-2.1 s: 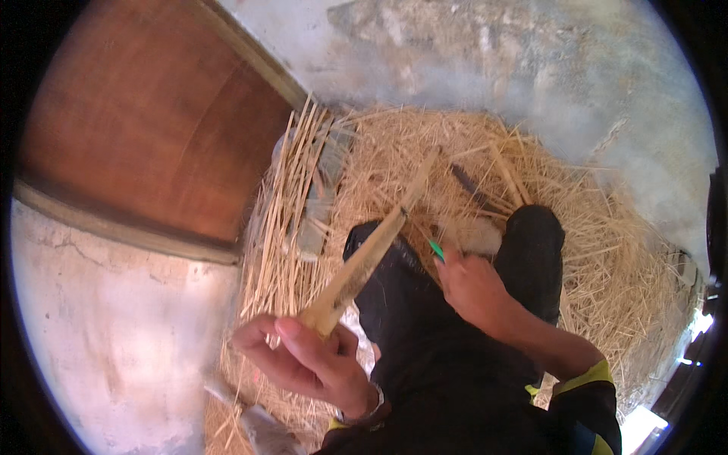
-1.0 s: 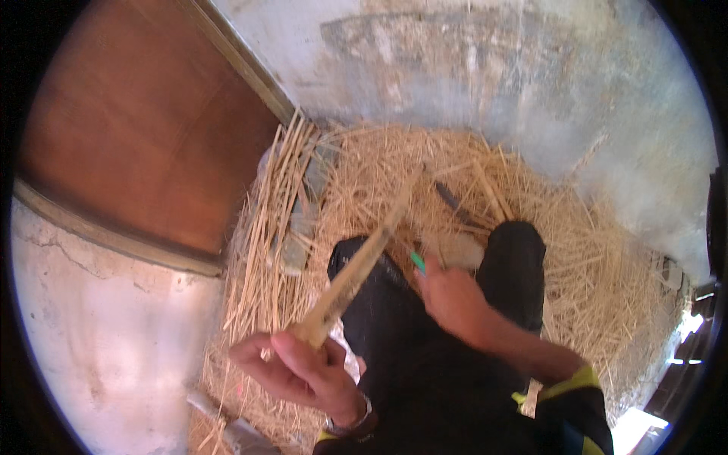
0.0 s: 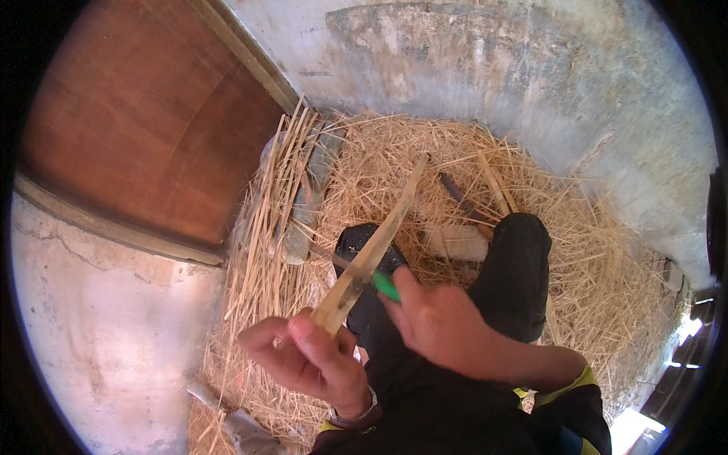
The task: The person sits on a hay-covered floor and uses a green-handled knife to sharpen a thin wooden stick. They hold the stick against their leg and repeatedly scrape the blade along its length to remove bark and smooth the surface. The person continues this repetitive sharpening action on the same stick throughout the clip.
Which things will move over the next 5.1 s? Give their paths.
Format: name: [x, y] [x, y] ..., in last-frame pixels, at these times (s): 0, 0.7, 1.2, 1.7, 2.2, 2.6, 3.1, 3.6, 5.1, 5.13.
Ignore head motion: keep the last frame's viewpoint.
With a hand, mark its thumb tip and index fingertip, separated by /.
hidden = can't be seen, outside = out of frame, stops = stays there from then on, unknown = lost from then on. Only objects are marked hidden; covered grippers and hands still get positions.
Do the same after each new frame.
thin wooden stick: [377, 245] [373, 242] [375, 244] [382, 240] [394, 248] [391, 244] [398, 247] [386, 245] stops
green-handled knife: [374, 279] [365, 266] [364, 285] [375, 293] [384, 332] [378, 319] [388, 311] [380, 321] [434, 249] [427, 245]
left hand: [285, 322]/[283, 322] [266, 311]/[271, 319] [278, 315]/[274, 323] [295, 327]/[282, 324] [367, 362]/[325, 346] [359, 351]/[333, 339] [373, 361]/[329, 345] [355, 366]/[300, 342] [333, 367]/[292, 334] [332, 368]/[294, 334]
right hand: [401, 288]/[418, 279] [383, 291]/[399, 281] [387, 311]/[402, 298] [399, 303]/[418, 293] [408, 349]/[427, 331] [408, 337]/[427, 319] [409, 327]/[423, 306] [408, 321]/[429, 308] [434, 262]/[447, 257] [433, 261]/[447, 256]

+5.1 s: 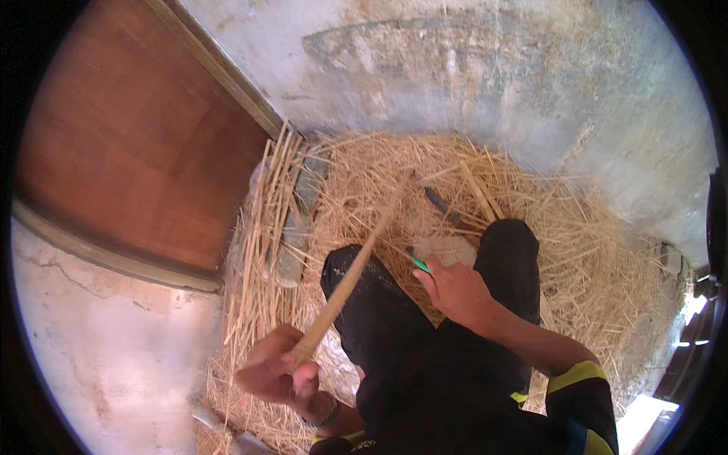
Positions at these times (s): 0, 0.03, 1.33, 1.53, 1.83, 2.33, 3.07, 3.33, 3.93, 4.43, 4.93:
thin wooden stick: [357, 265] [354, 261] [360, 276] [355, 271] [351, 272] [354, 277] [344, 277] [345, 271] [353, 259] [340, 262] [333, 264]
green-handled knife: [414, 260] [407, 257] [395, 251] [379, 268] [393, 256] [349, 343] [345, 335] [403, 266] [407, 265] [395, 259] [339, 308]
left hand: [312, 378]/[275, 350] [311, 379]/[277, 350] [358, 404]/[311, 376] [340, 395]/[296, 368] [330, 398]/[294, 367] [344, 391]/[292, 359] [341, 383]/[281, 344] [330, 389]/[283, 343] [318, 373]/[264, 341] [303, 363]/[262, 333] [309, 365]/[265, 331]
right hand: [415, 274]/[429, 268] [413, 273]/[428, 267] [399, 272]/[412, 280] [388, 276]/[407, 287] [397, 269]/[413, 281] [359, 356]/[394, 348] [360, 354]/[390, 355] [408, 278]/[423, 281] [404, 283]/[427, 290] [398, 276]/[422, 286] [356, 323]/[386, 330]

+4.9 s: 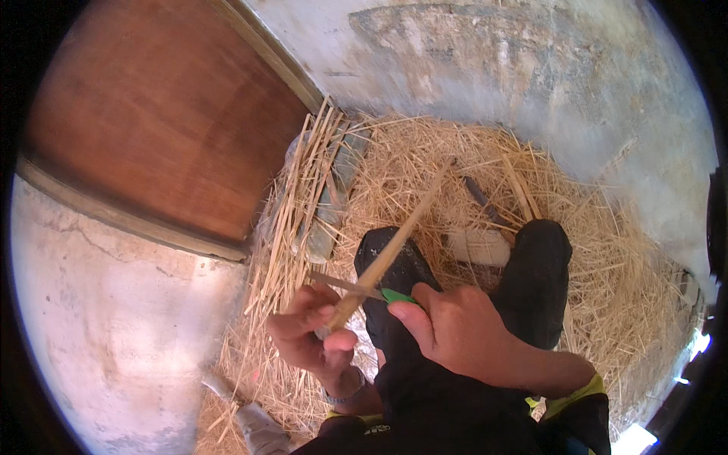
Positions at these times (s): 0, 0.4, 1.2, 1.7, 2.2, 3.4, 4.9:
thin wooden stick: [390, 250] [386, 257] [386, 261] [391, 250] [388, 248] [403, 254] [410, 257]
green-handled knife: [382, 295] [420, 282] [432, 278] [367, 314] [442, 278] [382, 310] [414, 275]
left hand: [353, 354]/[305, 313] [350, 362]/[302, 316] [336, 364]/[289, 315] [350, 359]/[302, 316] [341, 355]/[296, 308] [356, 357]/[306, 321] [312, 355]/[338, 349]
right hand: [399, 313]/[426, 323] [435, 297]/[443, 298] [440, 298]/[454, 307] [377, 338]/[405, 350] [450, 307]/[467, 315] [392, 331]/[413, 333] [426, 295]/[448, 302]

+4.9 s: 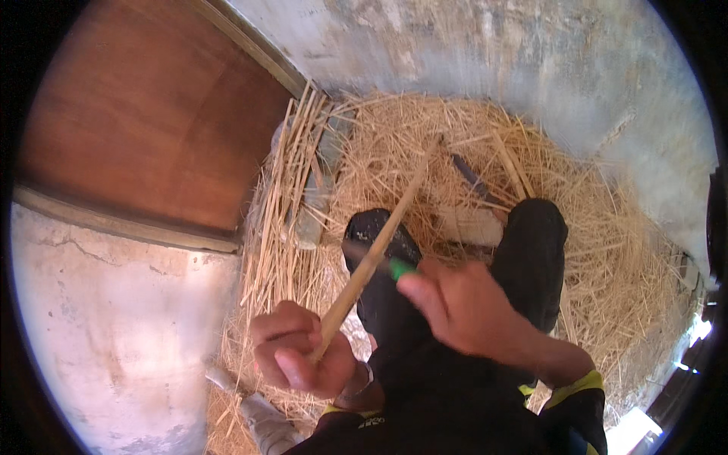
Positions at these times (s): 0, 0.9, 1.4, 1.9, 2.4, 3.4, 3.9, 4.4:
thin wooden stick: [377, 250] [370, 258] [373, 254] [372, 239] [372, 239] [347, 248] stops
green-handled knife: [390, 265] [417, 245] [381, 307] [371, 285] [382, 291] [376, 264] [359, 282] [362, 283]
left hand: [275, 360]/[306, 350] [270, 364]/[311, 359] [269, 366]/[312, 360] [238, 351]/[286, 351] [252, 356]/[296, 354] [233, 343]/[275, 347] [235, 336]/[273, 344] [231, 334]/[272, 342]
right hand: [402, 288]/[429, 293] [420, 257]/[447, 266] [392, 322]/[419, 326] [380, 299]/[407, 300] [391, 305]/[417, 305] [376, 281]/[408, 286] [366, 300]/[391, 298] [367, 298]/[399, 300]

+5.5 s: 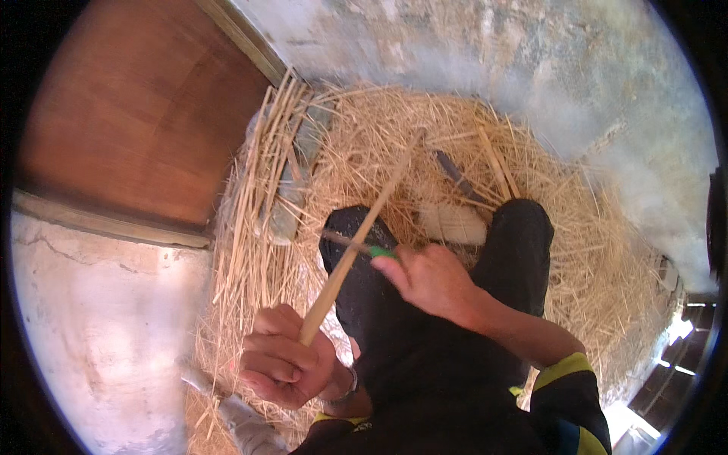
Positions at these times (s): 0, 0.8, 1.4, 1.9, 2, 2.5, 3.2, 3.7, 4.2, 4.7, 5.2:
thin wooden stick: [357, 241] [355, 263] [351, 276] [308, 299] [327, 300] [316, 309] [325, 281] [311, 276] [317, 283] [322, 275] [334, 267]
green-handled knife: [369, 249] [383, 265] [360, 313] [371, 310] [370, 306] [320, 345] [342, 334] [320, 315] [361, 266] [356, 285] [350, 290]
left hand: [235, 381]/[287, 381] [231, 421]/[281, 403] outside unknown
right hand: [380, 264]/[406, 267] [394, 281]/[408, 279] [380, 323]/[397, 314] [384, 328]/[400, 319] [380, 328]/[398, 317] [337, 361]/[364, 347] [358, 343]/[380, 329] [339, 329]/[367, 318] [364, 299]/[389, 288] [367, 295]/[389, 288] [359, 294]/[379, 285]

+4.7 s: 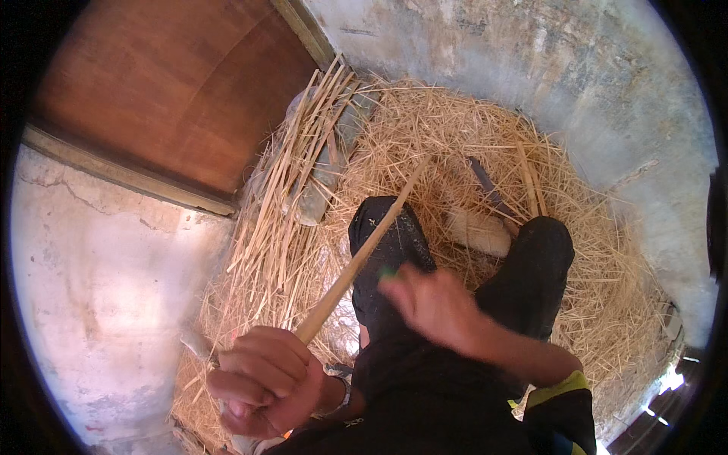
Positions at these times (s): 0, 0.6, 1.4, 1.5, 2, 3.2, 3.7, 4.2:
thin wooden stick: [364, 251] [375, 247] [375, 247] [369, 250] [375, 251] [371, 256] [389, 255] [377, 262]
green-handled knife: [383, 273] [376, 276] [376, 280] [396, 241] [385, 267] [378, 285] [406, 265] [406, 246]
left hand: [230, 407]/[263, 401] [238, 411]/[267, 403] [242, 419]/[273, 408] [241, 418]/[270, 408] [239, 417]/[271, 404] [290, 445]/[300, 417] outside/[325, 422] outside/[314, 419]
right hand: [392, 283]/[414, 281] [385, 281]/[405, 276] [391, 280]/[410, 278] [398, 262]/[418, 264] [389, 293]/[410, 284] [385, 296]/[410, 288] [405, 286]/[427, 283] [403, 264]/[426, 267]

